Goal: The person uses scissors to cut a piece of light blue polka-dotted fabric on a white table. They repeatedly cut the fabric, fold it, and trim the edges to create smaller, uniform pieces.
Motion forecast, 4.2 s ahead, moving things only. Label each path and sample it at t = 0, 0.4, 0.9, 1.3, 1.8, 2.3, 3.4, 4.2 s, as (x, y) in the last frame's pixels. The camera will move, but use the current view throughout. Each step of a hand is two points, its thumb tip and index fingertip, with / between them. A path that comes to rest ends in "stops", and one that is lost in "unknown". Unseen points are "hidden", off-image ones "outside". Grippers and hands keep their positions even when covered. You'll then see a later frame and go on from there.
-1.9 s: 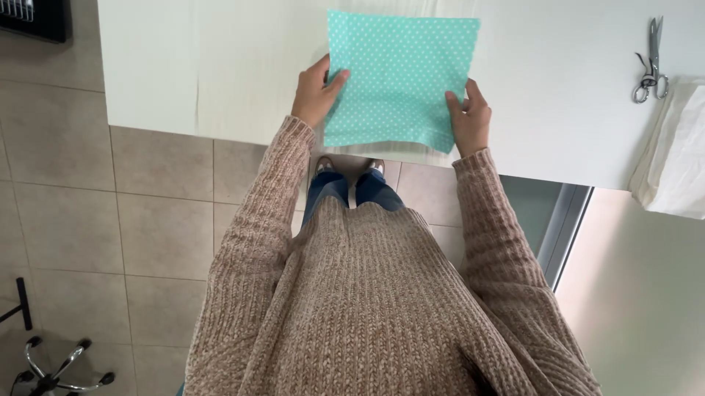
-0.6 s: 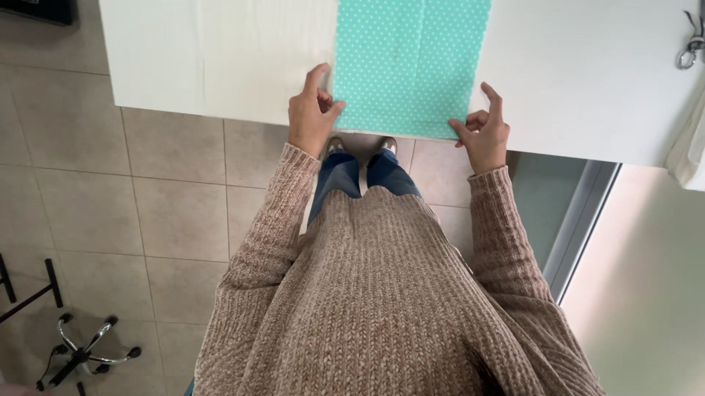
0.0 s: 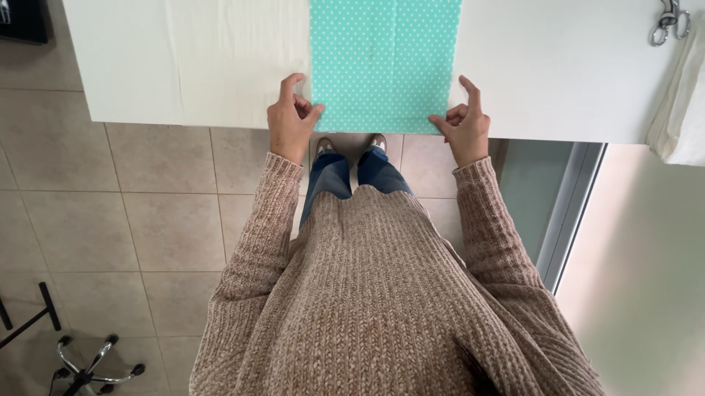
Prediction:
turquoise polka-dot fabric square: (383, 63) (431, 116) stops
metal scissors: (671, 15) (671, 15) (639, 10) (634, 33) (447, 176) (372, 214) (367, 208) (363, 212)
left hand: (320, 111)/(304, 77) (380, 91)/(364, 55) (411, 130)/(413, 100) (339, 178)/(344, 172) (332, 175)/(332, 172) (340, 175)/(352, 161) (349, 180)/(352, 167) (343, 175)/(351, 163)
right hand: (430, 120)/(462, 79) (454, 101)/(483, 74) (644, 20)/(656, 18) (612, 62)/(622, 66) (453, 186)/(438, 176) (356, 233)/(360, 217) (349, 225)/(355, 211) (345, 226)/(353, 225)

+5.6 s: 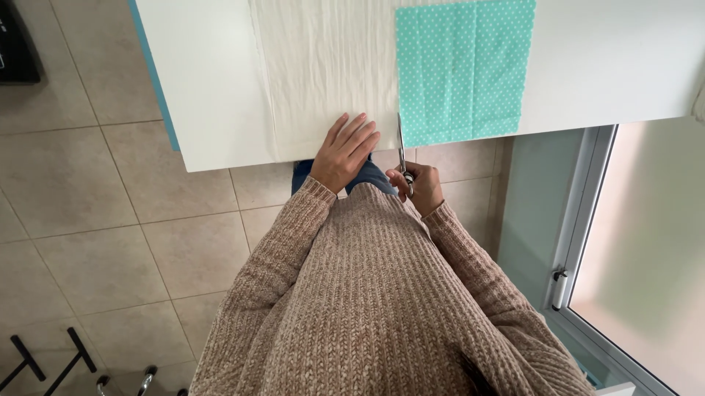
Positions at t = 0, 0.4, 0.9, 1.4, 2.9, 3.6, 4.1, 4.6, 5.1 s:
metal scissors: (403, 157) (403, 146) (406, 141) (404, 134) (402, 93) (402, 75) (406, 65) (406, 59) (510, 81)
left hand: (375, 141)/(380, 130) (374, 141)/(379, 131) (374, 139)/(378, 129) (375, 139)/(379, 131) (376, 137)/(379, 131) (377, 142)/(381, 134) (378, 144)/(383, 136) (380, 148)/(385, 140) (392, 155)/(396, 134)
right hand: (388, 172)/(393, 182) (389, 160)/(394, 174) (398, 162)/(397, 150) (392, 150)/(395, 158) (387, 109)/(393, 127) (387, 88)/(391, 110) (388, 77)/(393, 98) (388, 74)/(394, 93) (503, 115)/(515, 117)

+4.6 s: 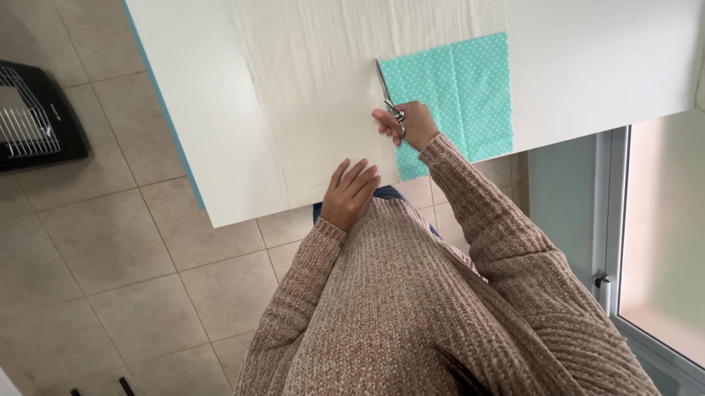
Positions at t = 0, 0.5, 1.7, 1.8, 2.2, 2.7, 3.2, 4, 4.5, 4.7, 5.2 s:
metal scissors: (389, 100) (488, 105) (504, 56) (500, 55) (498, 56) (486, 59) (472, 63) (458, 71) (449, 70) (441, 73) (426, 73)
left hand: (377, 183)/(380, 175) (388, 189)/(388, 170) (436, 138)/(420, 114) stops
right hand: (374, 116)/(383, 131) (487, 136)/(500, 137) (531, 81)/(534, 65) (527, 81)/(530, 63) (524, 82)/(525, 66) (510, 87)/(508, 69) (493, 94)/(494, 76) (477, 100)/(476, 83) (470, 96)/(473, 81) (460, 102)/(462, 85) (447, 103)/(449, 86)

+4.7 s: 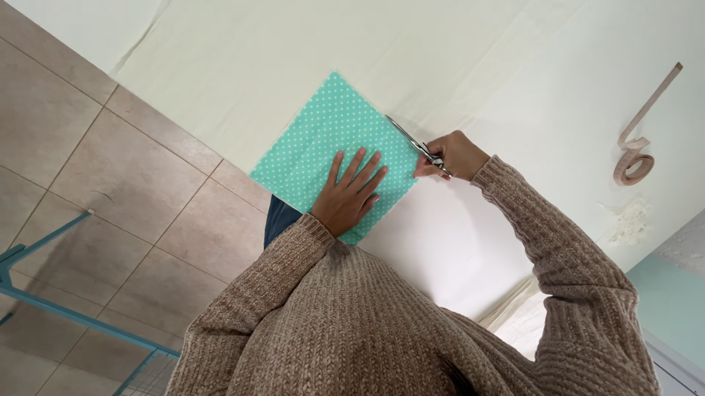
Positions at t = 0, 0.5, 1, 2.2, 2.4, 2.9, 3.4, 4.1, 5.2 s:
turquoise polka-dot fabric square: (342, 157) (342, 157) (342, 157) (342, 157) (342, 157) (342, 157) (342, 157) (322, 171) (486, 384)
metal scissors: (422, 150) (415, 139) (407, 130) (395, 118) (393, 116) (389, 109) (378, 99) (455, 112) (491, 182)
left hand: (379, 193)/(389, 166) (380, 192)/(391, 165) (380, 191)/(390, 165) (370, 149)/(363, 112) (370, 149)/(362, 112) (370, 148)/(362, 112) (371, 150)/(363, 113) (331, 130)/(308, 96) (459, 359)/(461, 353)
right hand: (416, 180)/(426, 171) (409, 173)/(418, 163) (404, 164)/(411, 154) (394, 147)/(402, 140) (390, 147)/(398, 140) (386, 141)/(394, 134) (377, 134)/(386, 127) (435, 137)/(449, 110) (500, 393)/(503, 390)

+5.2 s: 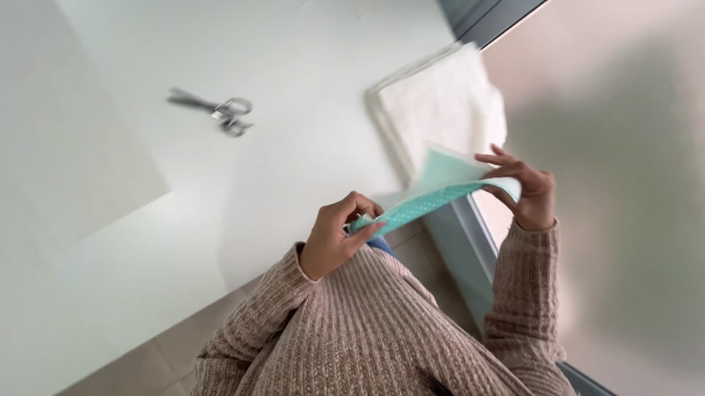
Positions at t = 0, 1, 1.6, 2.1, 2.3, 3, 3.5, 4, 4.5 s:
turquoise polka-dot fabric square: (430, 204) (387, 101) (386, 95) (379, 103) (373, 103) (385, 114) (381, 106) (385, 126) (257, 205)
long off-white fabric sheet: (61, 132) (61, 132) (61, 132) (61, 132) (61, 132) (61, 132) (61, 132) (61, 132) (21, 212)
off-white fabric square: (454, 172) (444, 128) (432, 129) (421, 141) (421, 136) (447, 122) (432, 82) stops
left hand: (378, 219)/(370, 215) (437, 122)/(424, 90) (408, 113)/(403, 104) (397, 115)/(392, 108) (395, 115)/(390, 109) (438, 147)/(443, 133) (422, 124)/(421, 123) (307, 167)/(299, 149) (92, 268)/(55, 263)
right hand: (478, 186)/(483, 178) (447, 117)/(449, 84) (447, 131)/(459, 119) (418, 120)/(431, 95) (428, 138)/(434, 107) (450, 145)/(454, 133) (472, 135)/(473, 129) (394, 106)/(400, 104) (244, 225)/(220, 191)

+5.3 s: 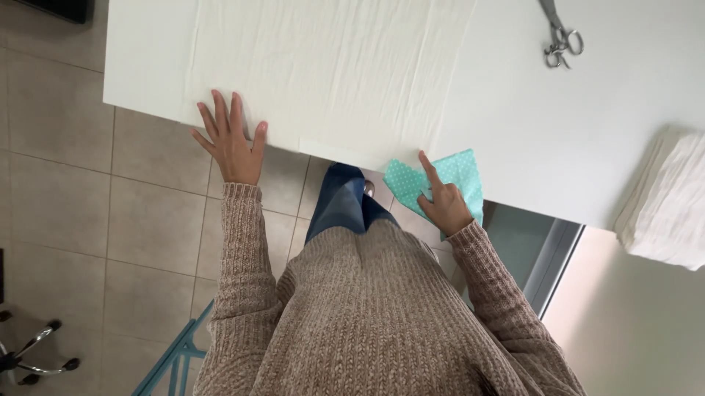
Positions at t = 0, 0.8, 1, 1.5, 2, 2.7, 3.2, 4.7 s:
turquoise polka-dot fabric square: (438, 187) (417, 235) (424, 239) (430, 136) (408, 129) (408, 137) stops
long off-white fabric sheet: (325, 75) (352, 133) stops
left hand: (267, 119)/(237, 92) (303, 172)/(289, 159) (363, 218)/(378, 190) (373, 131)/(372, 105) (368, 123)/(363, 106) (364, 100)/(361, 91) (357, 93)/(356, 91) (357, 124)/(351, 87)
right hand: (423, 195)/(420, 152) (437, 241)/(433, 206) (454, 243)/(461, 228) (485, 156)/(474, 156) (451, 162)/(464, 148) (460, 125)/(470, 121) (463, 122)/(470, 123) (466, 123)/(475, 122)

